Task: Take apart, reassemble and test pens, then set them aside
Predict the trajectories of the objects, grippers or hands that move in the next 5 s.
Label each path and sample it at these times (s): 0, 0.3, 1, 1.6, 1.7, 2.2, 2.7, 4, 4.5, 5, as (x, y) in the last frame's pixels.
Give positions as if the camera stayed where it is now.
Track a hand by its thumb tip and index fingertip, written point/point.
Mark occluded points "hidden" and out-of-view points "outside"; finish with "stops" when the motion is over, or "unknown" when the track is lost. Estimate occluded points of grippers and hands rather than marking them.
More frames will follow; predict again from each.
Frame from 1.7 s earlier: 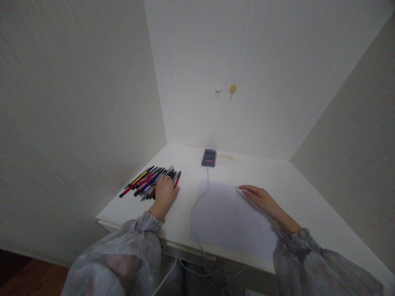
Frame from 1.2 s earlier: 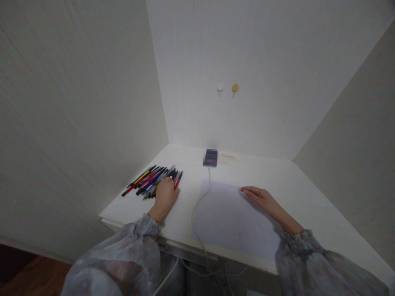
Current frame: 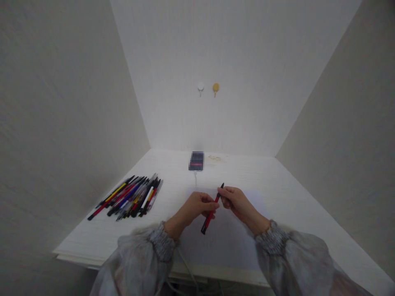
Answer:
red pen barrel: (210, 215) (208, 218) (209, 216) (209, 216) (208, 217) (208, 219) (207, 220) (210, 198) (210, 201) (214, 195)
black pen grip tip: (221, 188) (217, 190) (216, 189) (215, 189) (215, 189) (217, 192) (217, 193) (196, 175) (193, 180) (195, 182)
left hand: (220, 205)/(216, 207) (218, 206)/(214, 208) (217, 205)/(214, 208) (215, 205)/(213, 208) (215, 205)/(213, 208) (215, 208)/(214, 211) (215, 208)/(214, 212) (203, 186)/(205, 183) (192, 178)/(194, 174) (191, 178)/(192, 178)
right hand: (219, 189)/(225, 198) (215, 190)/(220, 199) (214, 191)/(218, 197) (215, 193)/(217, 195) (214, 192)/(215, 196) (215, 193)/(215, 188) (214, 194)/(216, 187) (208, 204)/(212, 209) (213, 207)/(214, 214) (214, 201)/(222, 204)

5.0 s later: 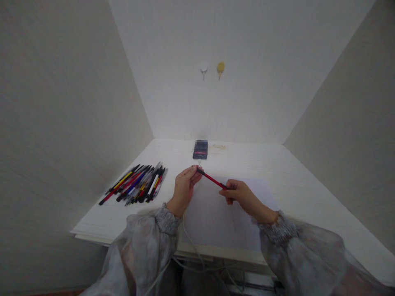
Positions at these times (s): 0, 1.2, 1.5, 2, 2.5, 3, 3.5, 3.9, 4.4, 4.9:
red pen barrel: (220, 184) (224, 192) (225, 197) (226, 200) (225, 202) (226, 203) (227, 202) (228, 202) (233, 202) (240, 194)
black pen grip tip: (200, 171) (206, 176) (208, 178) (209, 181) (210, 181) (210, 182) (210, 182) (209, 180) (201, 176) (204, 178)
left hand: (196, 167)/(197, 167) (204, 172)/(205, 172) (206, 172)/(207, 174) (207, 174)/(208, 176) (208, 174)/(208, 177) (209, 174)/(208, 177) (208, 174)/(208, 178) (207, 172)/(206, 176) (198, 168)/(197, 172) (202, 171)/(203, 174)
right hand: (220, 190)/(227, 192) (221, 185)/(216, 192) (218, 190)/(219, 195) (220, 189)/(216, 198) (219, 188)/(215, 198) (219, 189)/(215, 198) (219, 187)/(214, 197) (218, 194)/(224, 196) (222, 198)/(226, 197) (226, 185)/(229, 191)

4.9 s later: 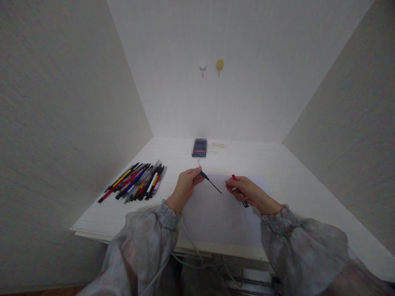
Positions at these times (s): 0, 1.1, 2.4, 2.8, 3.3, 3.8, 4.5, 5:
red pen barrel: (240, 191) (243, 190) (239, 195) (240, 191) (240, 187) (241, 189) (256, 198) (254, 200)
black pen grip tip: (204, 174) (209, 197) (208, 197) (208, 197) (209, 196) (208, 197) (207, 204) (207, 204)
thin ink refill: (215, 187) (231, 195) (228, 206) (231, 202) (232, 199) (235, 200) stops
small metal spring: hidden hidden (216, 181) (220, 197) stops
left hand: (202, 168)/(202, 171) (215, 190)/(209, 185) (217, 176)/(212, 182) (223, 195)/(218, 195) (215, 188)/(211, 186) (212, 191)/(209, 190) (222, 200)/(217, 199) (220, 199)/(215, 200)
right hand: (226, 181)/(229, 187) (228, 191)/(231, 195) (224, 199)/(228, 204) (228, 196)/(231, 201) (230, 194)/(233, 199) (233, 194)/(238, 201) (245, 188)/(250, 196) (244, 194)/(250, 192)

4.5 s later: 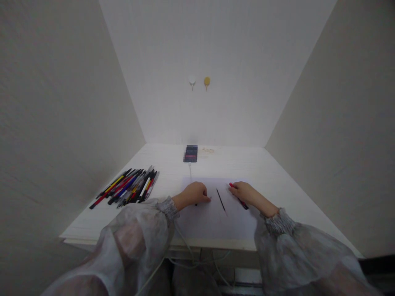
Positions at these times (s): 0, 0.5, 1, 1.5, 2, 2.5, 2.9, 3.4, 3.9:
red pen barrel: (238, 197) (237, 199) (235, 201) (236, 199) (237, 200) (223, 200) (223, 200) (235, 199) (237, 201)
left hand: (209, 200)/(206, 199) (208, 199)/(204, 200) (197, 194)/(192, 195) (200, 196)/(193, 199) (219, 196)/(212, 202) (220, 189)/(220, 197) (219, 188)/(220, 194) (212, 190)/(210, 193) (200, 197)/(196, 198)
right hand: (229, 188)/(234, 195) (229, 194)/(234, 192) (234, 193)/(237, 196) (233, 199)/(237, 201) (234, 198)/(239, 206) (228, 206)/(230, 206) (228, 207)/(230, 205) (234, 200)/(237, 204) (238, 201)/(240, 205)

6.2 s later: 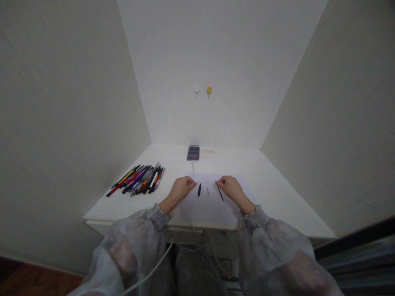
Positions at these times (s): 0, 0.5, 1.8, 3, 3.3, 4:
black pen grip tip: (199, 190) (199, 190) (195, 171) (195, 172) (201, 178) (200, 176)
left hand: (196, 183)/(194, 185) (195, 182)/(191, 183) (194, 169)/(195, 169) (195, 169)/(195, 170) (203, 176)/(203, 178) (203, 175)/(202, 176)
right hand: (217, 182)/(220, 186) (228, 184)/(228, 188) (217, 183)/(218, 186) (213, 185)/(213, 187) (211, 179)/(211, 181) (217, 180)/(219, 184)

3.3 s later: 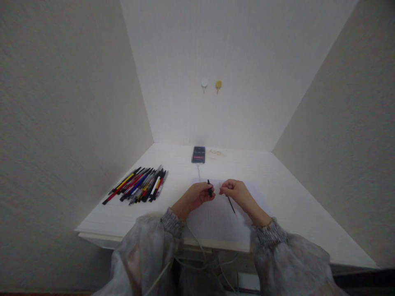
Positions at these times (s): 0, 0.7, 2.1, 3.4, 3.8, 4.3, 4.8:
black pen grip tip: (210, 188) (208, 186) (205, 183) (209, 186) (209, 186) (203, 179) (202, 179)
thin ink refill: (231, 205) (231, 204) (220, 198) (219, 195) (218, 196) (217, 193) (214, 196)
left hand: (212, 186)/(212, 188) (212, 184)/(211, 186) (208, 181)/(208, 182) (213, 185)/(213, 186) (213, 185)/(213, 187) (204, 176)/(206, 178) (202, 175)/(204, 177)
right hand: (221, 189)/(222, 191) (228, 190)/(230, 193) (220, 202)/(221, 200) (216, 196)/(218, 197) (215, 196)/(217, 198) (216, 195)/(217, 197) (214, 199)/(215, 201)

